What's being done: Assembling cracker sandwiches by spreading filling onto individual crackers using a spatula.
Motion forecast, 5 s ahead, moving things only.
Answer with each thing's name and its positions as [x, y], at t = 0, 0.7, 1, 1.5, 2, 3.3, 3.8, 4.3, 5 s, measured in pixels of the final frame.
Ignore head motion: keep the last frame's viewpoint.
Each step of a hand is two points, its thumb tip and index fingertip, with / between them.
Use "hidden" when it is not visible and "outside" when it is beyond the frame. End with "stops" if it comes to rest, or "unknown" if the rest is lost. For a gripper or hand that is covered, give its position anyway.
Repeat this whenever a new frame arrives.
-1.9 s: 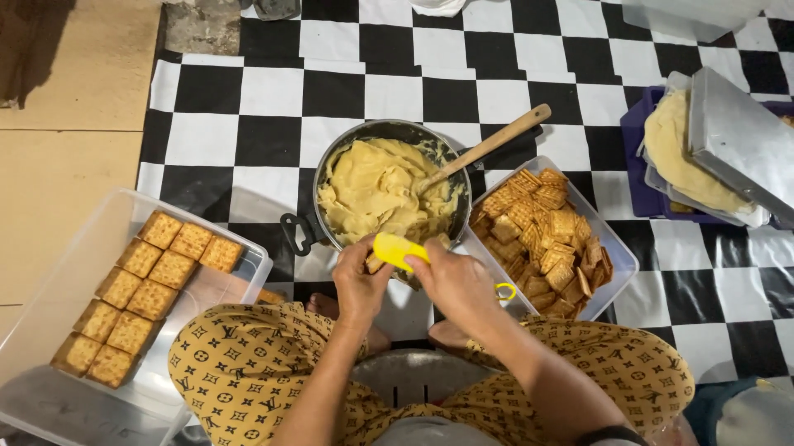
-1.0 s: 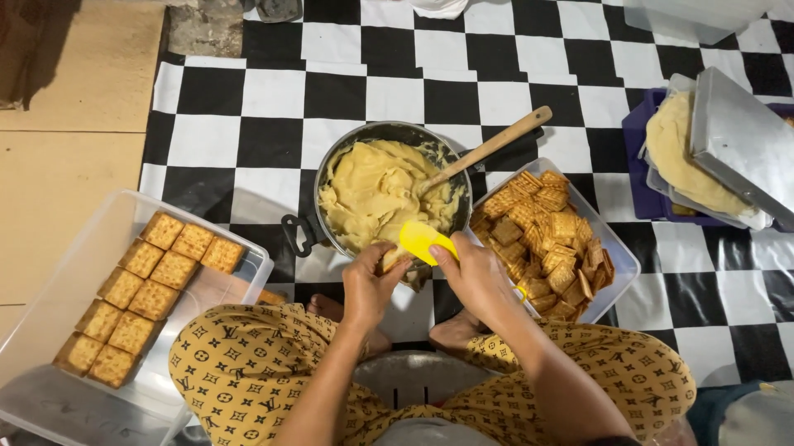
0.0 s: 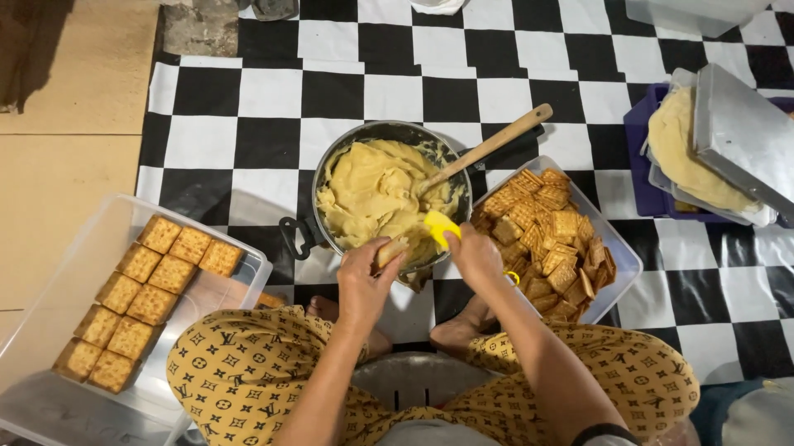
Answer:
yellow plastic spatula: [447, 230] [454, 228] [415, 258] [436, 243] [438, 242] [433, 241] [467, 230] [427, 253] [414, 244]
left hand: [401, 256]/[388, 239] [398, 258]/[385, 239] [398, 258]/[387, 240] [405, 260]/[392, 244] [404, 256]/[388, 242] [399, 258]/[386, 236] [400, 256]/[377, 237] [394, 258]/[390, 236] [380, 251]/[374, 239]
right hand: [446, 235]/[460, 243] [448, 234]/[464, 236] [413, 263]/[431, 256] [434, 247]/[450, 255] [434, 245]/[448, 256] [430, 244]/[445, 249] [466, 230]/[476, 241] [421, 255]/[437, 263] [418, 258]/[424, 252]

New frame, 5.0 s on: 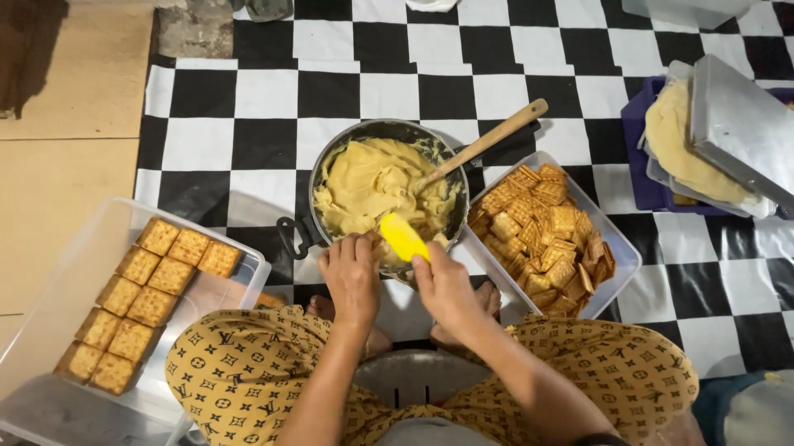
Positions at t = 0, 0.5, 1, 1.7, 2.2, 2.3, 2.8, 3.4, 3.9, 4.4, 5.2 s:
yellow plastic spatula: [411, 244] [435, 234] [445, 232] [426, 254] [465, 236] [476, 239] [424, 255] [450, 229] [457, 235] [427, 249] [478, 227]
left hand: [378, 251]/[371, 240] [377, 239]/[374, 239] [401, 263]/[377, 237] [394, 261]/[382, 247] [392, 252]/[376, 236] [392, 255]/[377, 237] [399, 262]/[385, 244] [402, 259]/[388, 240] [396, 256]/[385, 242] stops
right hand: [415, 258]/[422, 252] [440, 247]/[449, 246] [446, 242]/[451, 241] [423, 260]/[440, 257] [459, 229]/[470, 232] [471, 227]/[481, 231] [430, 264]/[444, 261] [450, 231]/[461, 239] [452, 240]/[469, 242] [425, 253]/[443, 253] [476, 231]/[492, 232]

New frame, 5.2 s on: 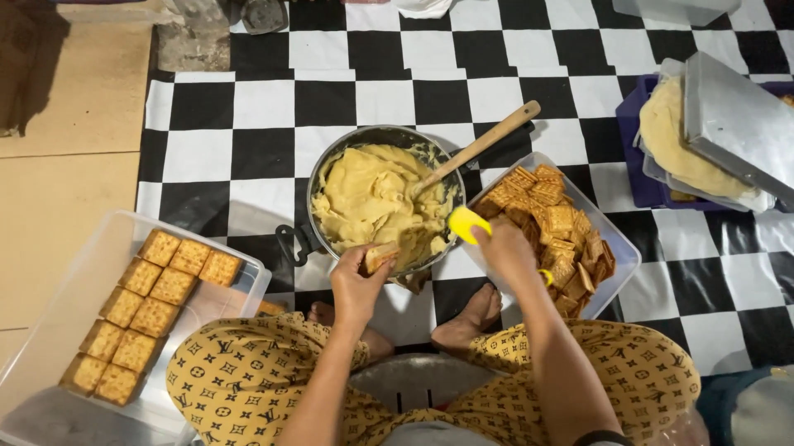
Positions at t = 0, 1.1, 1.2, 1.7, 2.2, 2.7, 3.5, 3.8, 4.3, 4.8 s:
yellow plastic spatula: [474, 228] [460, 223] [467, 227] [427, 250] [475, 234] [432, 244] [394, 269] [385, 288] [416, 245] [431, 244]
filled cracker sandwich: [381, 258] [377, 259] [371, 257] [377, 260] [339, 249] [246, 289] [297, 308] [326, 295] [328, 307] [101, 374]
left hand: [395, 265]/[377, 247] [389, 262]/[374, 250] [384, 264]/[364, 249] [386, 270]/[375, 250] [326, 248]/[331, 240] [226, 294]/[242, 278] [311, 305]/[291, 291] [337, 298]/[324, 283] [341, 303]/[325, 291] [101, 368]/[95, 367]
right hand: [472, 232]/[488, 233] [458, 223]/[469, 231] [471, 229]/[474, 239] [421, 254]/[436, 256] [472, 236]/[490, 243] [431, 249]/[450, 249] [391, 277]/[406, 281] [381, 299]/[402, 293] [408, 249]/[422, 246] [433, 249]/[445, 258]

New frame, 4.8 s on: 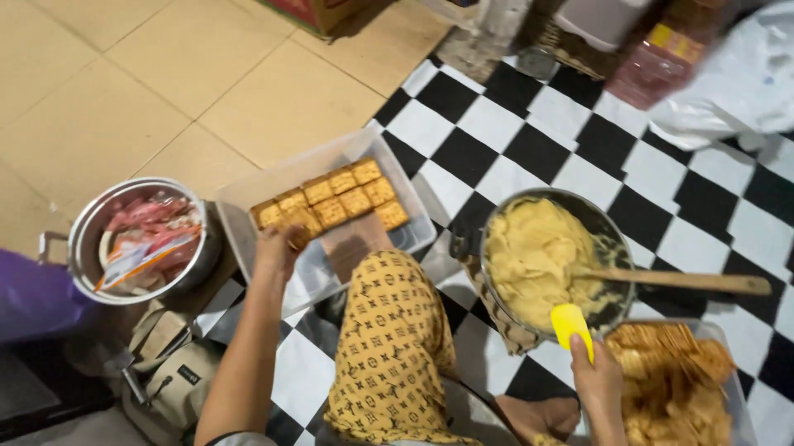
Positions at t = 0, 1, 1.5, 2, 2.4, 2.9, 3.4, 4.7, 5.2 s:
yellow plastic spatula: [576, 336] [559, 330] [756, 385] [662, 382] [684, 383] [592, 304] [535, 277] [552, 274] [587, 304]
filled cracker sandwich: [298, 233] [364, 220] [373, 227] stops
square cracker: hidden hidden hidden hidden hidden [528, 299] [492, 244] [522, 282] [519, 278]
left hand: [296, 229]/[293, 226] [355, 220]/[351, 223] [341, 221]/[338, 220] [396, 203]/[392, 182] [530, 264]/[534, 247] [520, 290]/[517, 287] [482, 244]/[483, 238] [502, 263]/[512, 263] [501, 261]/[514, 260]
right hand: [577, 341]/[577, 357] [561, 339]/[571, 355] [730, 375]/[720, 389] [642, 391]/[659, 402] [654, 388]/[683, 398] [572, 311]/[585, 317] [542, 286]/[546, 283] [566, 300]/[558, 288] [612, 325]/[601, 310]

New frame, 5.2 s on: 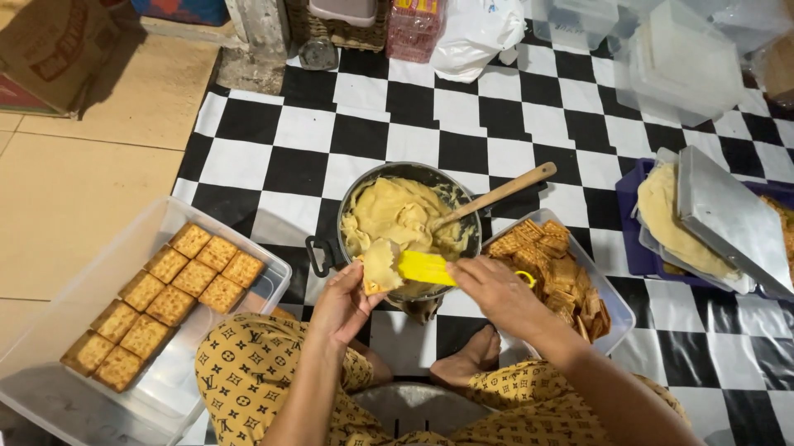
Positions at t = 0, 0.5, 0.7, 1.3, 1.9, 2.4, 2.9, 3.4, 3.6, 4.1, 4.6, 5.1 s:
yellow plastic spatula: [437, 270] [413, 282] [424, 277] [466, 256] [436, 262] [432, 277] [436, 246] [424, 270] [428, 269] [438, 288] stops
square cracker: [380, 273] [372, 257] [376, 261] [383, 273] [384, 283] [380, 276] [385, 275] [385, 271] [384, 268] [370, 269] [377, 266] [383, 267]
right hand: [462, 278]/[449, 269] [440, 300]/[425, 280] [444, 295]/[436, 278] [469, 270]/[462, 278] [445, 277]/[446, 275] [440, 274]/[439, 268] [442, 260]/[443, 263] [436, 277]/[431, 267] [437, 274]/[436, 272] [463, 280]/[464, 278] [509, 312]/[512, 298] [531, 282]/[533, 277]

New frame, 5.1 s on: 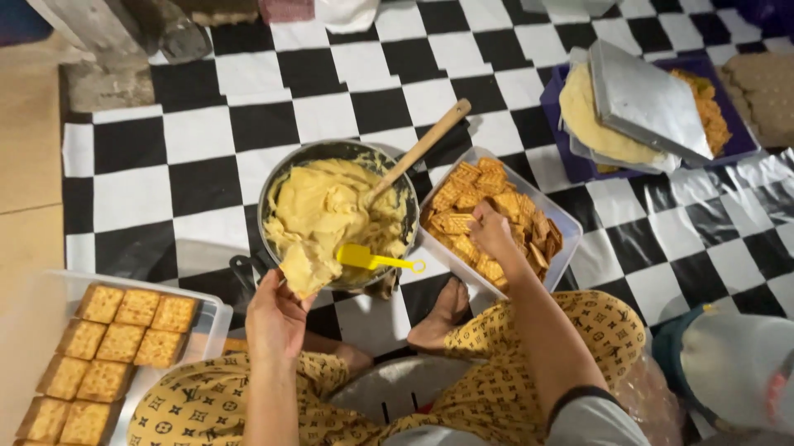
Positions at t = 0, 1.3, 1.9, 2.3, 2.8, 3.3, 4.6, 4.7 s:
yellow plastic spatula: [373, 260] [373, 260] [373, 260] hidden hidden hidden [362, 235] [373, 224]
square cracker: [304, 271] [330, 249] [334, 261] [338, 262] [339, 264] [338, 266] [305, 252] [315, 243]
square cracker: [457, 224] [340, 257] [341, 272] [345, 274] [345, 276] [343, 278] [308, 261] [309, 259]
left hand: [267, 273]/[285, 268] [317, 250]/[314, 245] [342, 277]/[323, 256] [343, 278]/[328, 258] [347, 281]/[329, 261] [351, 284]/[331, 262] [317, 265]/[294, 254] [315, 266]/[294, 247]
right hand: [472, 225]/[473, 220] [348, 258]/[362, 239] [346, 277]/[352, 251] [346, 282]/[354, 253] [346, 286]/[352, 256] [349, 285]/[353, 254] [371, 252]/[372, 234] [384, 245]/[382, 236]

